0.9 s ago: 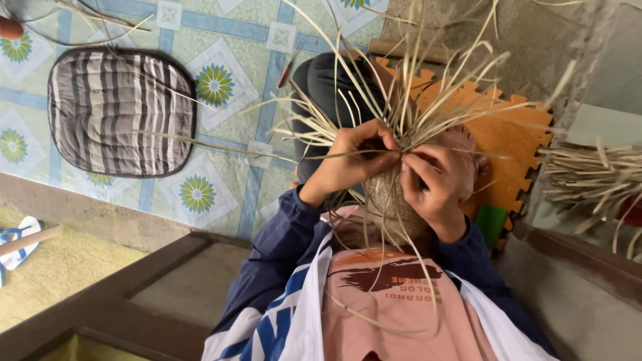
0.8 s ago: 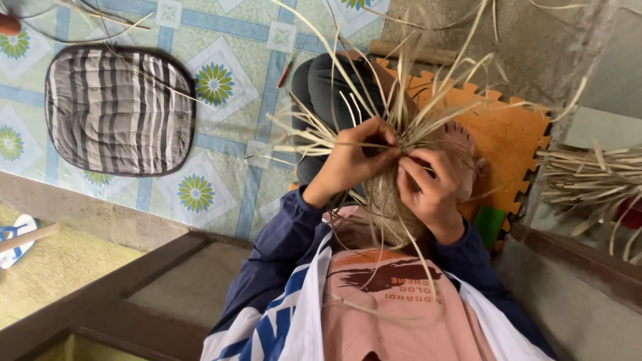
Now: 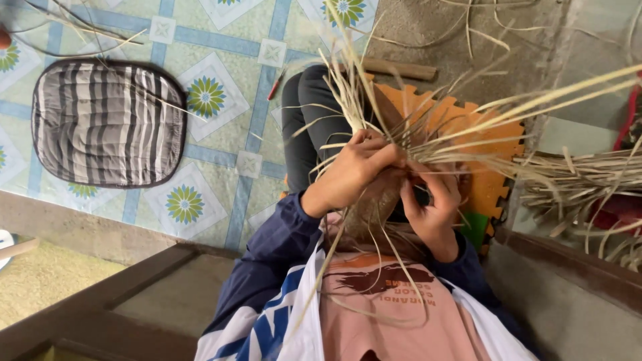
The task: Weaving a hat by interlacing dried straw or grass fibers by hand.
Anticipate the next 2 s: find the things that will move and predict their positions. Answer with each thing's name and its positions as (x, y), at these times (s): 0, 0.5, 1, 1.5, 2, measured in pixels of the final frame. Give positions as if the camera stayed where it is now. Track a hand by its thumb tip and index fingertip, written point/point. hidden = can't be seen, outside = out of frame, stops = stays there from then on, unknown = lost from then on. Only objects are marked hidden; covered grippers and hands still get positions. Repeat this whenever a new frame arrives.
partly woven straw hat: (383, 186) (375, 187) (372, 179) stops
left hand: (406, 171)/(400, 167) (390, 164)/(388, 161) (386, 160)/(386, 149) (375, 157)/(370, 153) (376, 161)/(369, 157)
right hand: (407, 176)/(410, 161) (400, 171)/(403, 169) (398, 157)/(398, 148) (387, 152)/(392, 148) (384, 149)/(390, 151)

